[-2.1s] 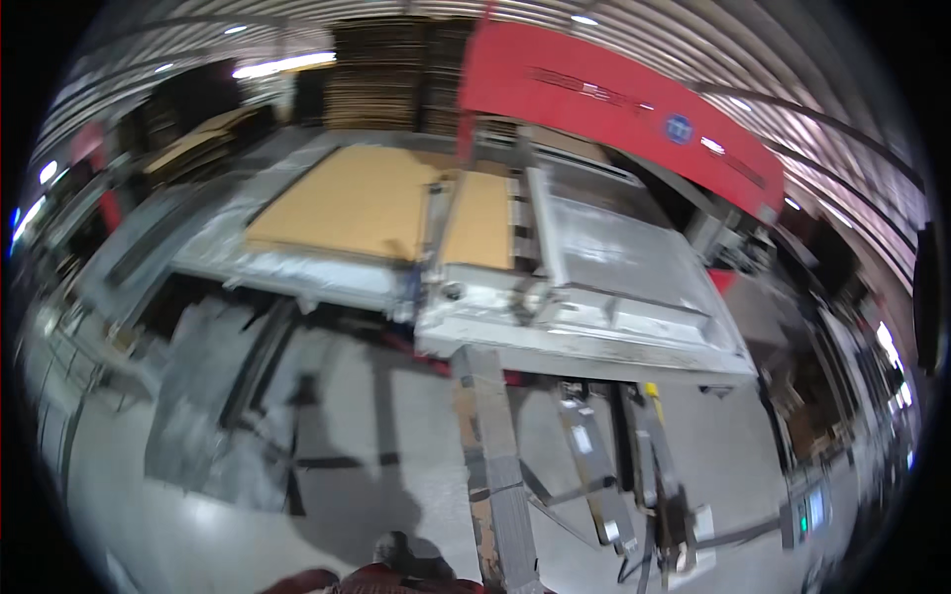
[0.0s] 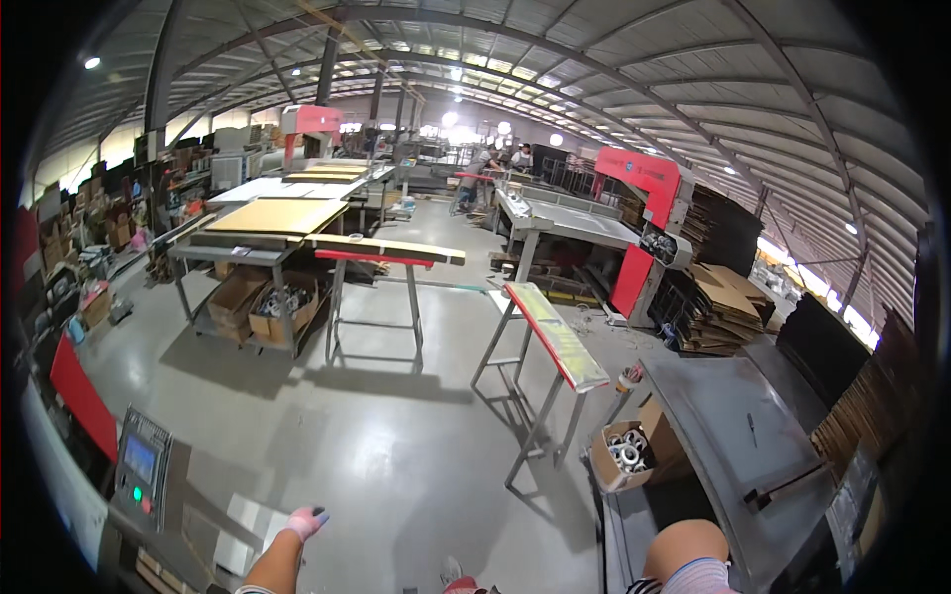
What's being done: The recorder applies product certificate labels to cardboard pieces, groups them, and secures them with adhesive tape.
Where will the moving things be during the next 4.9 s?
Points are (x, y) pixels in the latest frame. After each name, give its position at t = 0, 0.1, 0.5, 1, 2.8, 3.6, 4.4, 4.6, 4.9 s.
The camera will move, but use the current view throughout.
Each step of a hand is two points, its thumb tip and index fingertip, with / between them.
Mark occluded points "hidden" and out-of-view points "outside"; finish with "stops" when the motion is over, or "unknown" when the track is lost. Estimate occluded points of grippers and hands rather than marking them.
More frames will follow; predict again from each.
roll of white tape: (357, 238) (357, 238) (357, 238) (357, 238) (433, 199) hidden hidden hidden hidden
taped bundle of cardboard strips: (386, 249) (386, 249) (386, 249) (386, 249) (429, 213) (326, 261) (320, 240) (387, 204) (348, 209)
left hand: (326, 520)/(319, 516) (341, 476)/(336, 472) (311, 506)/(304, 515) (337, 308)/(334, 313) (360, 232)/(370, 238) (309, 266)/(316, 263) (323, 258)/(317, 256) (328, 242)/(322, 236) (329, 208)/(332, 199)

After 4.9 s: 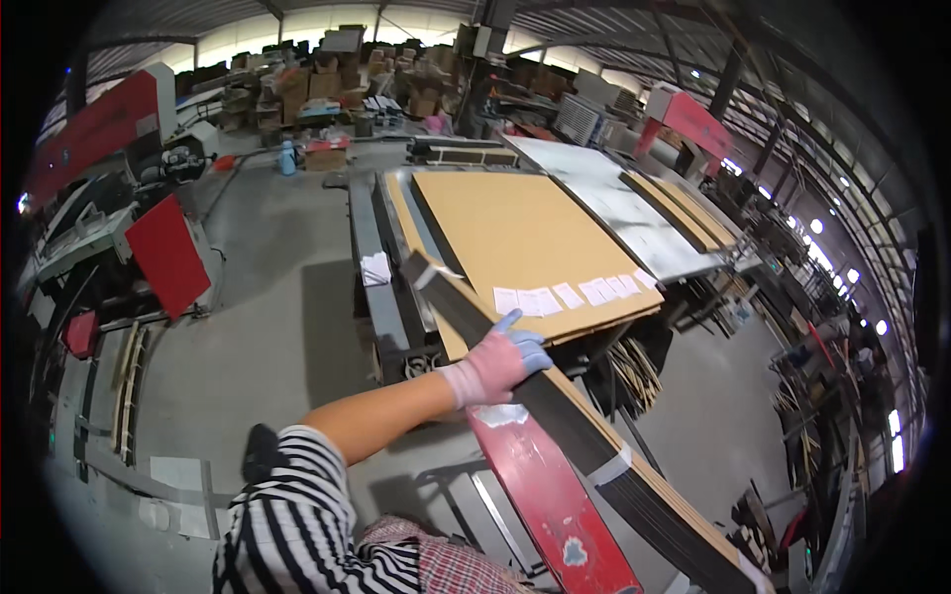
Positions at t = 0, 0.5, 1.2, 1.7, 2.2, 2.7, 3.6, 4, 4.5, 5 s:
roll of white tape: hidden hidden hidden hidden (584, 427) (576, 434) (577, 428) (574, 403) (555, 358) (549, 361)
taped bundle of cardboard strips: (565, 423) (512, 303) (445, 245) (461, 260) stops
labeled bundle of cardboard strips: hidden hidden hidden (474, 266) (474, 266) (477, 261) (499, 290) (503, 291) (503, 291) (493, 294)
left hand: (511, 383)/(541, 366) (474, 276)/(477, 255) (435, 253)/(437, 241) (490, 302)/(494, 289) (498, 334)/(499, 310) (491, 321)/(499, 316) (520, 369)/(526, 364) (570, 376)/(567, 374) (512, 381)/(506, 389) (501, 392)/(516, 393)
right hand: (775, 562)/(795, 557) (662, 471)/(686, 465) (497, 344)/(517, 330) (577, 478)/(583, 492) (569, 434)/(572, 423) (512, 391)/(520, 394) (565, 424)/(570, 421) (586, 410)/(584, 405) (556, 362)/(551, 360) (520, 395)/(534, 368)

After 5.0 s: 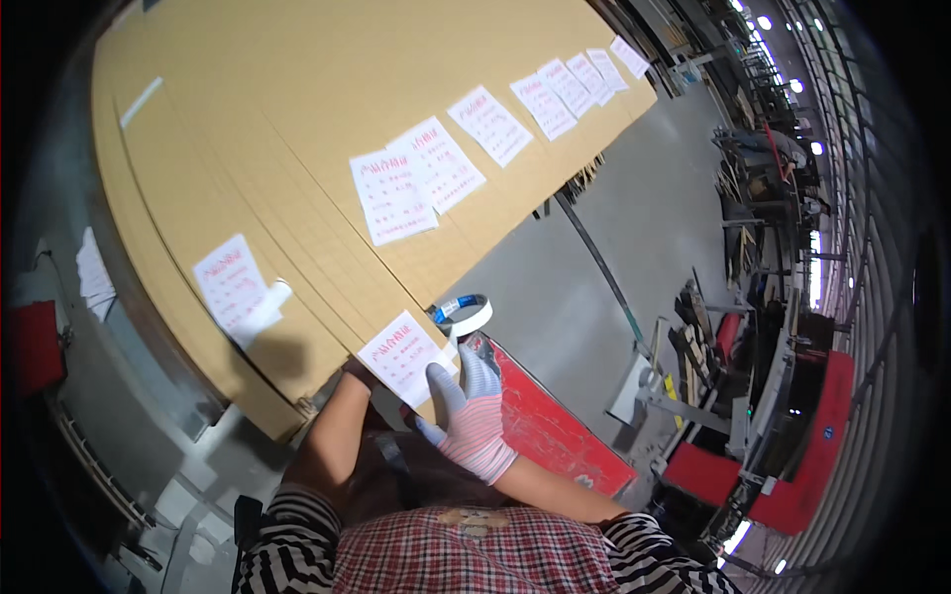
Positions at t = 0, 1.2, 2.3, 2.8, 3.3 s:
roll of white tape: (462, 313) (451, 296) (477, 432) (462, 314) (373, 416)
labeled bundle of cardboard strips: (282, 215) (271, 214) (379, 346) (376, 302) (383, 330)
left hand: (385, 324)/(410, 310) (461, 374)/(430, 335) (458, 443)/(447, 443) (386, 368)/(385, 356) (369, 389)/(375, 378)
right hand: (424, 414)/(436, 361) (461, 312)/(455, 305) (487, 457)/(446, 455) (446, 411)/(466, 349) (429, 415)/(440, 359)

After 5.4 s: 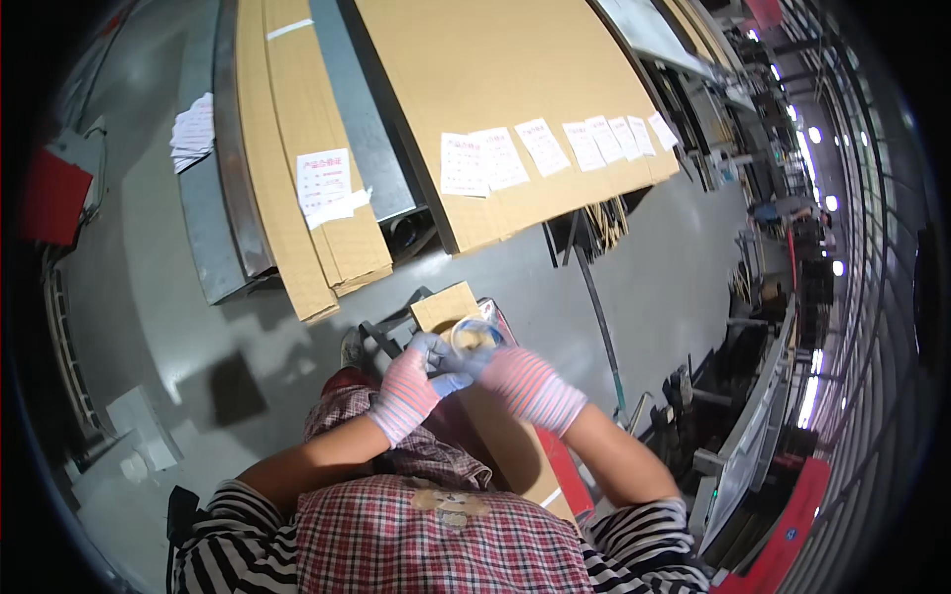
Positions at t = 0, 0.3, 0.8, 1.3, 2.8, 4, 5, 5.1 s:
roll of white tape: (474, 339) (510, 272) (496, 287) (394, 346) hidden hidden hidden hidden
labeled bundle of cardboard strips: (502, 431) (502, 431) (507, 416) (520, 408) (513, 439) (351, 522) (446, 546) (436, 540)
left hand: (466, 377)/(444, 354) (422, 343)/(413, 355) (399, 306)/(406, 308) (398, 369)/(400, 349) (513, 492)/(552, 472) (322, 478)/(346, 458) (271, 486)/(282, 478) (251, 478)/(263, 476)
right hand: (489, 379)/(447, 357) (504, 295)/(502, 280) (444, 363)/(469, 316) (447, 359)/(473, 311) (509, 537)/(508, 524) (372, 484)/(351, 484) (580, 567)/(545, 526) (579, 560)/(540, 516)

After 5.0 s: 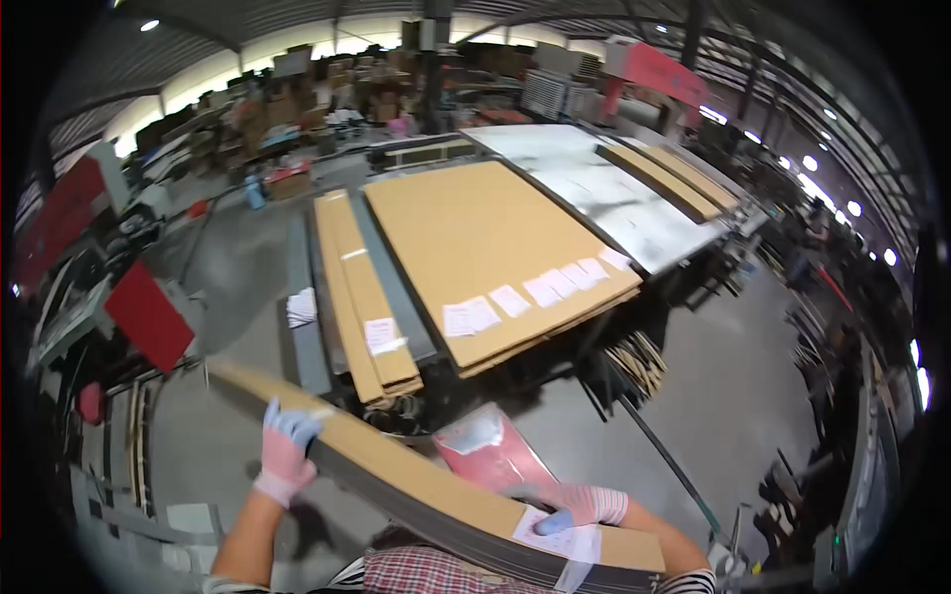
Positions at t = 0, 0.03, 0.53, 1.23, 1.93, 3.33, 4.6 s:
roll of white tape: hidden hidden hidden hidden (553, 422) (545, 372) (451, 442)
labeled bundle of cardboard strips: (409, 483) (399, 464) (366, 246) (368, 281) (361, 272) stops
labeled bundle of cardboard strips: hidden hidden hidden (422, 276) (435, 268) (457, 287) (456, 297)
left hand: (315, 460)/(325, 439) (308, 434)/(317, 414) (344, 281)/(347, 274) (410, 378)/(413, 379) (478, 326)/(482, 311) (529, 374)/(526, 372) (445, 425)/(459, 429)
right hand: (535, 536)/(502, 503) (533, 529)/(497, 496) (388, 295)/(400, 284) (559, 463)/(566, 474) (515, 418)/(524, 404) (543, 391)/(540, 385) (477, 414)/(486, 381)

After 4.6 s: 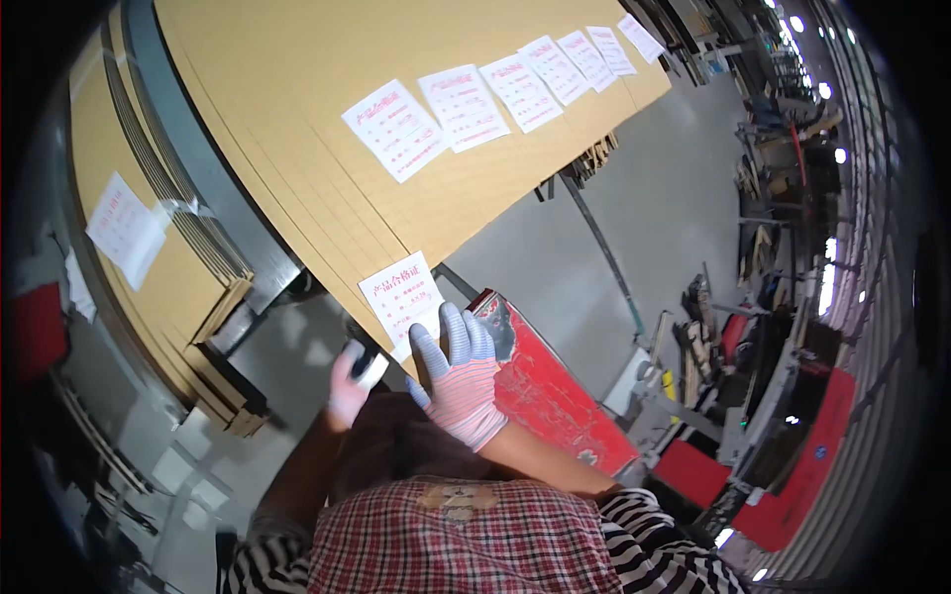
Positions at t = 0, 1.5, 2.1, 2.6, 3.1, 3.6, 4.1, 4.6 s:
roll of white tape: (367, 368) (541, 370) (458, 383) (468, 281) (385, 371) (457, 344) (513, 378) (547, 398)
labeled bundle of cardboard strips: (297, 186) (431, 370) (390, 393) (399, 301) (420, 313) (381, 319) (403, 263) (471, 385)
left hand: (350, 341)/(369, 333) (446, 389)/(427, 374) (458, 406)/(441, 408) (413, 345)/(405, 334) (386, 359)/(387, 347) (448, 338)/(428, 325) (478, 334)/(456, 315) (483, 411)/(477, 406)
right hand: (410, 378)/(413, 325) (531, 378)/(531, 366) (481, 408)/(433, 401) (436, 385)/(445, 329) (437, 380)/(447, 328) (448, 359)/(430, 315) (486, 268)/(492, 262) (530, 379)/(524, 363)

